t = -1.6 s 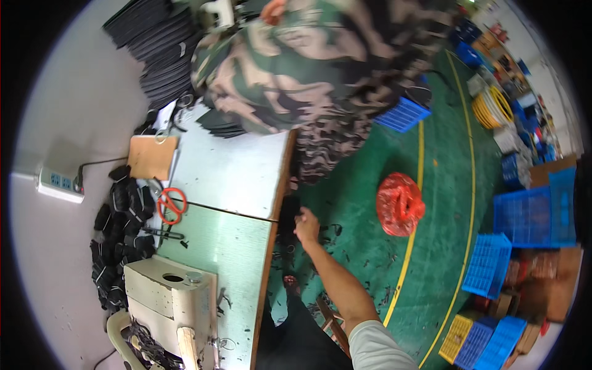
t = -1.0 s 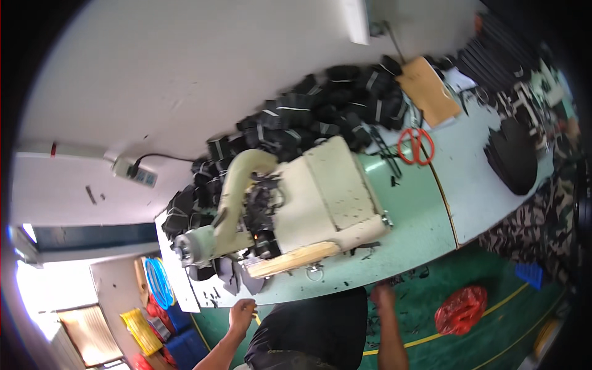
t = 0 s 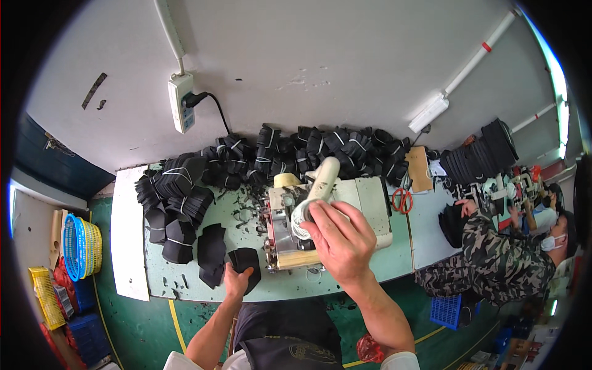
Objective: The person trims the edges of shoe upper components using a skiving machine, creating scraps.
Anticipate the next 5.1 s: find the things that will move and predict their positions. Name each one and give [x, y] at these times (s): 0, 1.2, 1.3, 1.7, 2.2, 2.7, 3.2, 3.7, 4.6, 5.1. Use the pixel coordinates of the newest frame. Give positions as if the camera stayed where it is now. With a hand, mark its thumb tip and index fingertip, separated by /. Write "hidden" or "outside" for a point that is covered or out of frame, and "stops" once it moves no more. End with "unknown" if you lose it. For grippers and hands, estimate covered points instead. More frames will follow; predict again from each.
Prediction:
stack of black shoe upper pieces: [245, 267] [280, 278] [278, 277] [283, 274] [284, 276] [284, 276] [284, 288] [289, 278] stops
left hand: [250, 269]/[237, 264] [266, 252]/[272, 243] [273, 230]/[270, 222] [299, 207]/[286, 199] [303, 205]/[290, 201] [303, 206]/[289, 201] [267, 283]/[279, 246] [285, 262]/[287, 252] [279, 259]/[277, 253] [270, 255]/[271, 249]
right hand: [309, 222]/[316, 205] [290, 291]/[285, 273] [294, 283]/[290, 267] [301, 278]/[298, 267] [302, 278]/[299, 269] [304, 277]/[301, 269] [299, 295]/[286, 279] [296, 287]/[296, 276] [302, 283]/[306, 272] [299, 297]/[304, 296]

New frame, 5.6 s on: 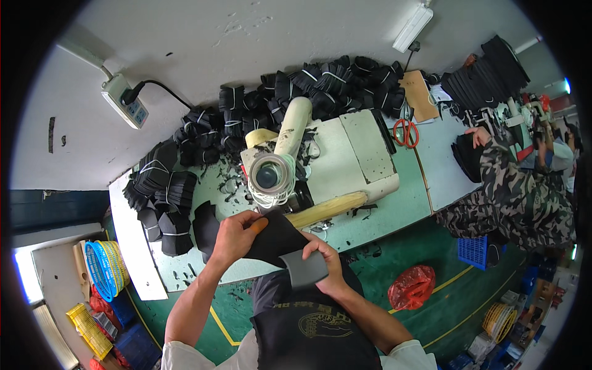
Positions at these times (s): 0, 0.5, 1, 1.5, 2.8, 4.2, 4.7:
stack of black shoe upper pieces: [282, 243] [292, 234] [295, 233] [297, 232] [304, 247] [283, 236] [283, 237]
left hand: [262, 222]/[260, 218] [276, 213]/[269, 211] [276, 216]/[272, 210] [273, 217]/[267, 213] [298, 262]/[289, 241] [269, 220]/[272, 210] [270, 217]/[266, 205]
right hand: [301, 259]/[304, 251] [307, 244]/[312, 225] [310, 244]/[315, 226] [309, 243]/[316, 225] [305, 266]/[306, 243] [290, 237]/[286, 229] [291, 242]/[289, 231]

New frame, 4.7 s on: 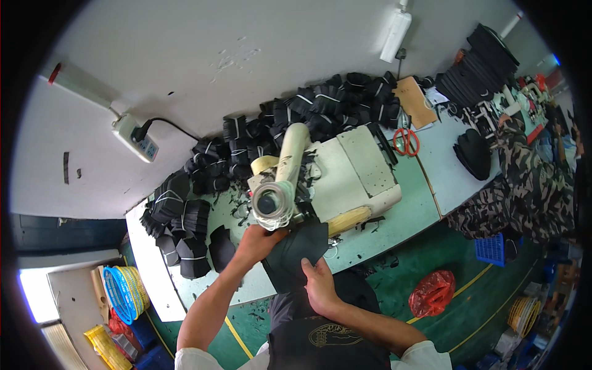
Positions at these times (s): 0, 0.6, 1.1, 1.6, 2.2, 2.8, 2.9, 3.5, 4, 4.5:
stack of black shoe upper pieces: [296, 254] [299, 253] [303, 252] [304, 253] [305, 253] [321, 279] [329, 279] [302, 302] [296, 283] [276, 257]
left hand: [282, 237]/[279, 225] [282, 240]/[283, 232] [283, 237]/[284, 226] [283, 239]/[285, 230] [282, 239]/[280, 234] [339, 309]/[318, 246] [346, 310]/[322, 244] [292, 307]/[296, 288] [297, 276]/[301, 262] [286, 241]/[283, 236]
right hand: [303, 259]/[301, 249] [307, 260]/[308, 248] [309, 263]/[314, 251] [309, 263]/[312, 251] [311, 266]/[312, 250] [310, 300]/[296, 287] [317, 299]/[301, 288] [306, 310]/[299, 299] [304, 274]/[310, 270] [273, 215]/[267, 189]

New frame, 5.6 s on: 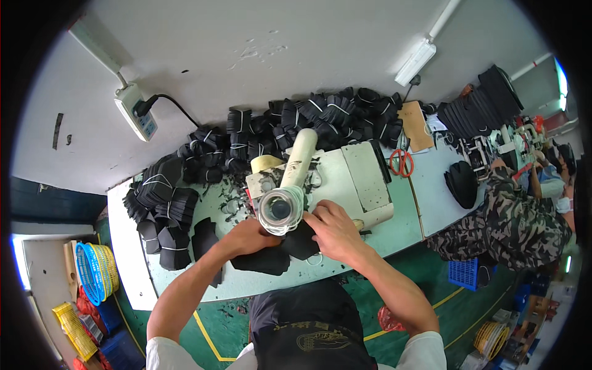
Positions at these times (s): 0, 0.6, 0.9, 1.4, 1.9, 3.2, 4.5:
stack of black shoe upper pieces: [263, 260] [262, 267] [259, 267] [267, 259] [263, 259] [265, 261] [326, 235]
single black and grey shoe upper piece: [301, 240] [335, 258] [334, 255] [318, 263] [311, 246] [305, 240] hidden
left hand: [278, 241]/[278, 229] [268, 254]/[266, 247] [266, 251]/[265, 246] [277, 239]/[269, 234] [271, 240]/[267, 234] [276, 242]/[274, 234] [249, 249]/[248, 253]
right hand: [317, 236]/[307, 214] [351, 262]/[339, 270] [351, 259]/[341, 263] [325, 255]/[319, 250] [330, 238]/[321, 234] [325, 236]/[315, 227] [354, 240]/[342, 231]

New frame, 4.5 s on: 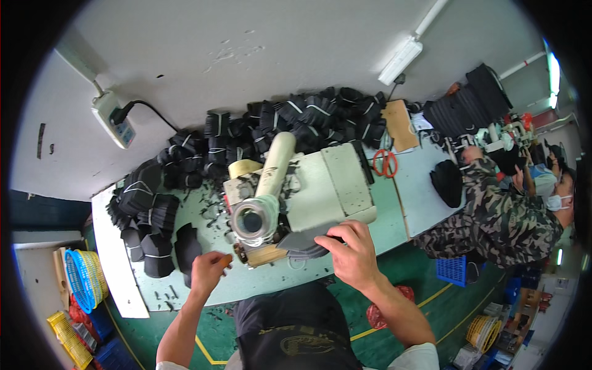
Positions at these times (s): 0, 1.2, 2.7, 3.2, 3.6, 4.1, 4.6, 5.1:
stack of black shoe upper pieces: [305, 242] [333, 199] stops
stack of black shoe upper pieces: [188, 250] [188, 250] [188, 250] [188, 250] [188, 250] [192, 259] [210, 302] [232, 294]
left hand: [230, 257]/[230, 260] [246, 203]/[236, 189] [268, 194]/[252, 191] [255, 198]/[249, 191] [195, 285]/[185, 286] [201, 268]/[193, 265] [189, 289]/[195, 261] [222, 280]/[227, 260]
right hand: [334, 247]/[321, 238] [259, 264]/[255, 244] [271, 260]/[266, 240] [269, 261]/[263, 240] [214, 269]/[210, 252] [213, 274]/[203, 258] [224, 299]/[210, 287] [243, 295]/[237, 284]

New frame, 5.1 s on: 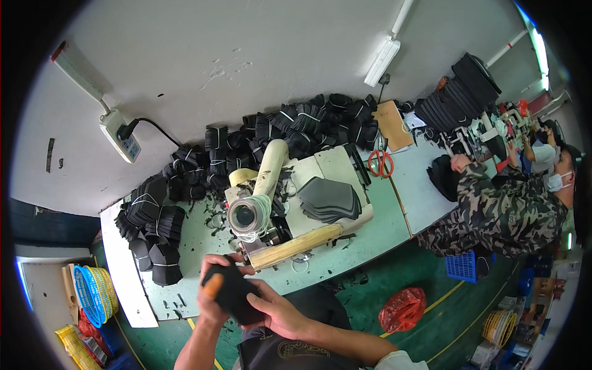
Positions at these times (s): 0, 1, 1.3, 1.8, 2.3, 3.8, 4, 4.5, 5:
stack of black shoe upper pieces: [234, 291] [271, 265] [272, 263] [275, 263] [278, 261] [285, 267] [288, 286] [275, 323] [268, 277]
left hand: [225, 278]/[230, 260] [259, 250]/[253, 246] [257, 249]/[253, 239] [258, 251]/[254, 243] [258, 249]/[252, 239] [274, 289]/[273, 268] [279, 307]/[292, 300] [264, 332]/[268, 309] [259, 271]/[257, 262]
right hand: [246, 295]/[242, 286] [284, 267]/[282, 258] [285, 266]/[285, 256] [287, 270]/[289, 254] [289, 270]/[291, 254] [287, 283]/[283, 266] [279, 294]/[277, 269] [292, 326]/[279, 309] [283, 281]/[285, 268]

